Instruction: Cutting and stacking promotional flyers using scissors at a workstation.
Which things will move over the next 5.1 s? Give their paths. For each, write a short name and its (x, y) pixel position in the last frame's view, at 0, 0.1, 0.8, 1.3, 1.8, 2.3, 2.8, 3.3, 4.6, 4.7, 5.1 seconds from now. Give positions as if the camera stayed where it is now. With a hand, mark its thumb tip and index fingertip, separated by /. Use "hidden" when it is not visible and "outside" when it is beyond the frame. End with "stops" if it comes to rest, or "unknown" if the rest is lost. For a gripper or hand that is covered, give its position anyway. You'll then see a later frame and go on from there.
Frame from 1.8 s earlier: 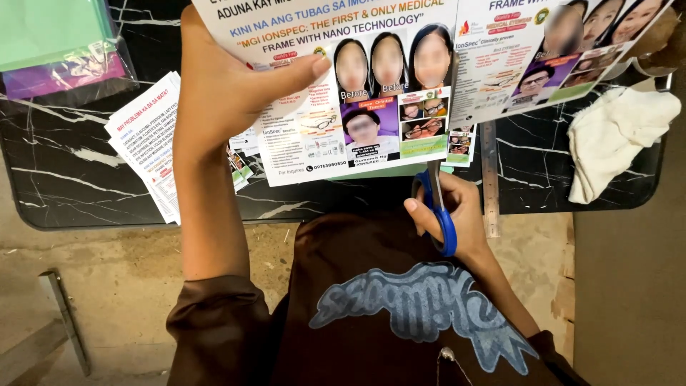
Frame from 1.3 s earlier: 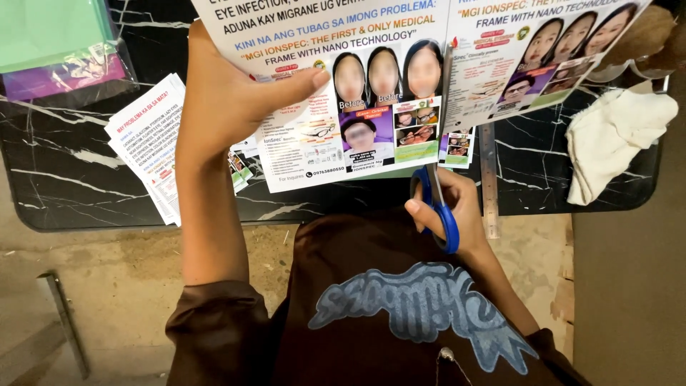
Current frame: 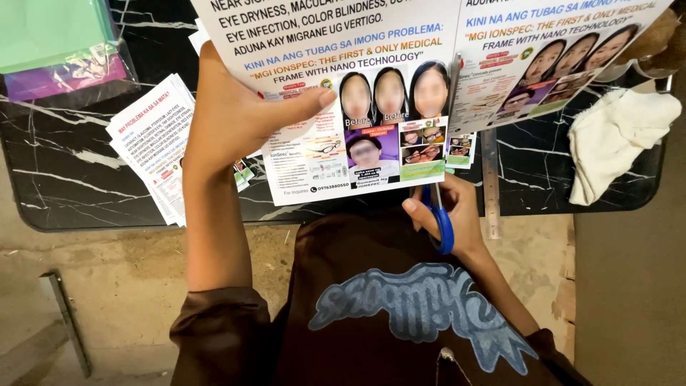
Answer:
blue-handled scissors: (437, 195) (438, 196) (442, 202) (443, 212) (448, 229) (446, 235) (454, 240) hidden (451, 222) (451, 222) (450, 216)
printed eyewear flyer: (341, 73) (342, 74) (341, 82) (343, 84) (350, 92) (355, 96) (362, 100) (357, 105) (351, 118) stops
printed eyewear flyer: (552, 48) (553, 48) (555, 57) (535, 44) (544, 41) (542, 42) (528, 30) (535, 35) (527, 30) (510, 31) (517, 32)
left hand: (326, 98)/(315, 56) (326, 97)/(315, 55) (327, 109)/(316, 70) (328, 111)/(318, 72) (332, 118)/(322, 74) (335, 121)/(327, 80) (341, 127)/(333, 82) (332, 131)/(323, 88) (325, 144)/(314, 91) (324, 145)/(313, 87) (326, 149)/(320, 100)
right hand: (407, 202)/(411, 194) (408, 203)/(417, 202) (410, 204)/(413, 191) (410, 207)/(414, 189) (417, 202)/(433, 187) (420, 197)/(431, 191) (443, 172)/(430, 176) (410, 203)/(416, 181) (414, 183)/(419, 175) (411, 185)/(419, 174) (410, 183)/(418, 168)

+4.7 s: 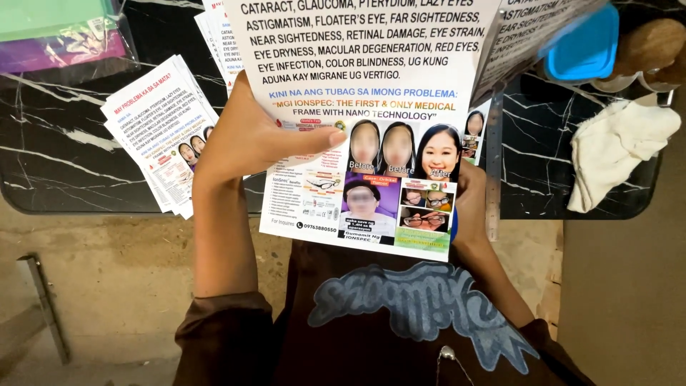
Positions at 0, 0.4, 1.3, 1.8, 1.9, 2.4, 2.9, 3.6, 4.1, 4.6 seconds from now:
blue-handled scissors: (454, 223) (455, 217) (454, 210) (455, 207) (456, 207) (460, 198) (455, 193) (449, 177) (436, 153) (404, 104)
printed eyewear flyer: (362, 114) (362, 118) (362, 125) (365, 127) (366, 127) (369, 131) (370, 130) (364, 124) (351, 123) (269, 93)
printed eyewear flyer: (531, 32) (538, 33) (521, 26) (539, 34) (532, 28) (548, 13) (513, 10) (497, 4) (427, 52) (381, 83)
left hand: (334, 139)/(324, 80) (336, 143)/(331, 93) (339, 151)/(334, 103) (342, 151)/(339, 103) (341, 153)/(338, 103) (344, 156)/(342, 109) (345, 158)/(347, 116) (341, 155)/(338, 103) (332, 155)/(325, 108) (265, 108)/(261, 95)
right hand: (416, 184)/(424, 173) (415, 182)/(423, 167) (413, 179)/(420, 158) (418, 168)/(426, 149) (417, 170)/(425, 148) (430, 155)/(427, 134) (422, 158)/(424, 139) (421, 141)/(419, 133) (407, 133)/(407, 113) (389, 120)/(392, 134)

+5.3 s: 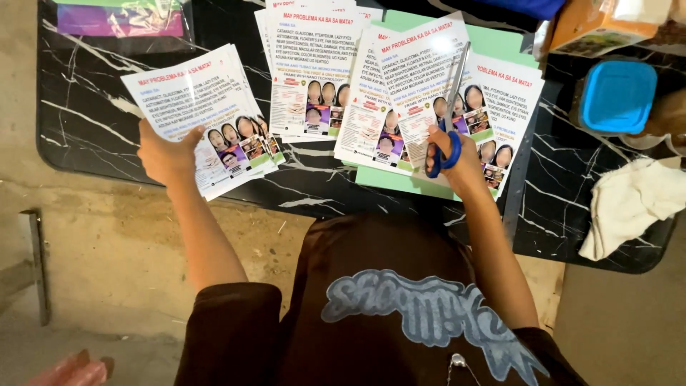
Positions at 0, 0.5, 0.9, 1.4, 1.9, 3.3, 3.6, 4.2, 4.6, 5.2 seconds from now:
blue-handled scissors: (449, 116) (451, 117) (454, 118) (454, 114) (455, 115) (451, 120) (453, 121) (451, 116) (462, 116) (516, 131)
printed eyewear flyer: (202, 120) (217, 118) stops
printed eyewear flyer: (431, 94) (431, 94) (437, 89) (449, 91) (452, 89) (305, 71) (341, 139) stops
sheet printed with two flyers: (488, 116) (488, 116) (488, 116) (488, 116) (488, 116) (488, 116) (488, 116) (488, 116) (437, 101) (427, 104)
left hand: (202, 131)/(165, 124) (251, 117)/(222, 100) (412, 108)/(392, 82) (434, 106)/(408, 83) (429, 102)/(407, 77) (267, 71)/(262, 68) (299, 78)/(256, 65) (390, 118)/(360, 87) (366, 110)/(347, 75) (336, 110)/(332, 90)
right hand: (433, 130)/(431, 142) (436, 129)/(434, 142) (440, 132)/(434, 145) (443, 129)/(437, 142) (444, 127)/(439, 142) (441, 142)/(434, 152) (442, 141)/(435, 150) (438, 137)/(432, 144) (444, 137)/(440, 145) (487, 156)/(478, 162)

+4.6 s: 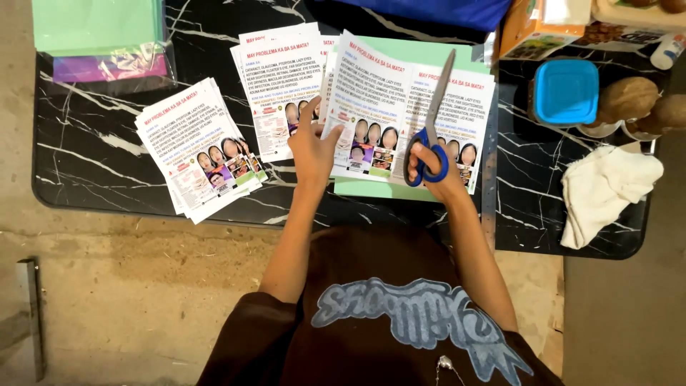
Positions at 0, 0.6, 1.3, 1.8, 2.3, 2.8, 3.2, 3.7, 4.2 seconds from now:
blue-handled scissors: (431, 124) (480, 132) (435, 190) (440, 178) stops
sheet printed with two flyers: (407, 114) (398, 117) (388, 13) (452, 28) (455, 36) (457, 43) (457, 48) stops
left hand: (341, 129)/(318, 99) (312, 132)/(306, 114) (201, 72)/(198, 58) (236, 53)/(233, 37) (236, 54)/(236, 43) stops
right hand: (416, 146)/(414, 154) (457, 159)/(451, 165) (424, 247)/(412, 208) (437, 255)/(416, 215) (442, 252)/(417, 213) (443, 253)/(415, 214) (440, 254)/(415, 215) (440, 251)/(415, 217) (433, 249)/(414, 217)

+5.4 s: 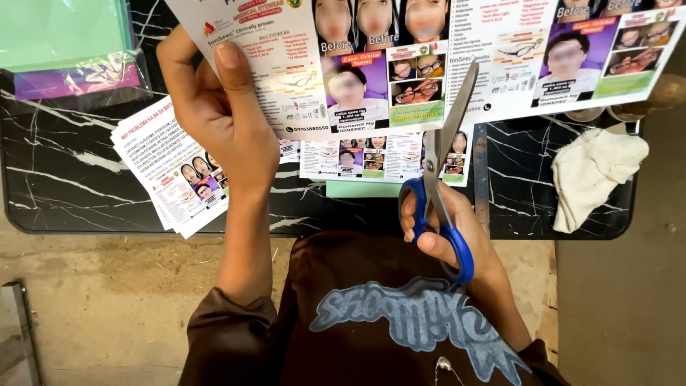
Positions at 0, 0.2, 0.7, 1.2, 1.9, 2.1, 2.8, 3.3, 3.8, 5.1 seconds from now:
blue-handled scissors: (432, 169) (433, 170) (433, 169) (432, 168) (432, 166) (431, 167) (435, 170) (437, 172) (437, 175) (446, 173)
sheet printed with two flyers: (448, 43) (449, 43) (451, 43) (448, 46) (448, 46) (450, 46) (458, 49) (463, 50) (465, 51) (489, 36)
left hand: (227, 52)/(219, 35) (229, 52)/(224, 38) (231, 52)/(223, 35) (233, 53)/(224, 38) (231, 52)/(220, 35) (230, 54)/(220, 35) (295, 60)/(231, 22) (296, 63)/(230, 22) (298, 64)/(231, 22) (338, 90)/(276, 40)
right hand: (422, 241)/(409, 212) (423, 242)/(409, 212) (424, 240)/(409, 209) (424, 239)/(409, 209) (415, 232)/(411, 213) (413, 232)/(410, 214) (412, 228)/(415, 214) (412, 225)/(416, 215) (410, 221)/(418, 216) (416, 215)/(425, 219)

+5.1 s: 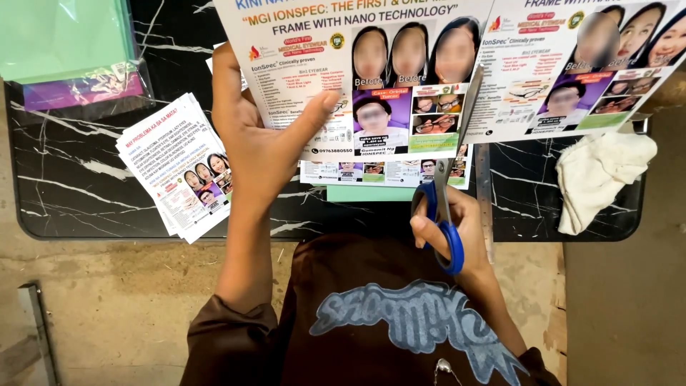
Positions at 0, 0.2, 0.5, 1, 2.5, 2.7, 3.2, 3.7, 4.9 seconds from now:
blue-handled scissors: (443, 177) (442, 177) (441, 178) (444, 181) (450, 210) (449, 212) (455, 229) (454, 234) (456, 224)
sheet printed with two flyers: (482, 45) (482, 44) (478, 44) (491, 39) (496, 53) (494, 53) (501, 54) (499, 58) (499, 51)
left hand: (333, 98)/(271, 50) (334, 98)/(274, 56) (334, 99)/(279, 60) (341, 106)/(289, 62) (343, 127)/(296, 76) (341, 128)/(294, 74) (347, 133)/(301, 79) (345, 138)/(304, 85) (337, 132)/(277, 75)
right hand: (413, 219)/(422, 222) (411, 217)/(420, 220) (413, 220)/(419, 219) (416, 213)/(424, 220) (414, 211)/(424, 202) (413, 209)/(422, 199) (419, 209)/(421, 191) (418, 208)/(424, 196) (420, 202)/(426, 193)

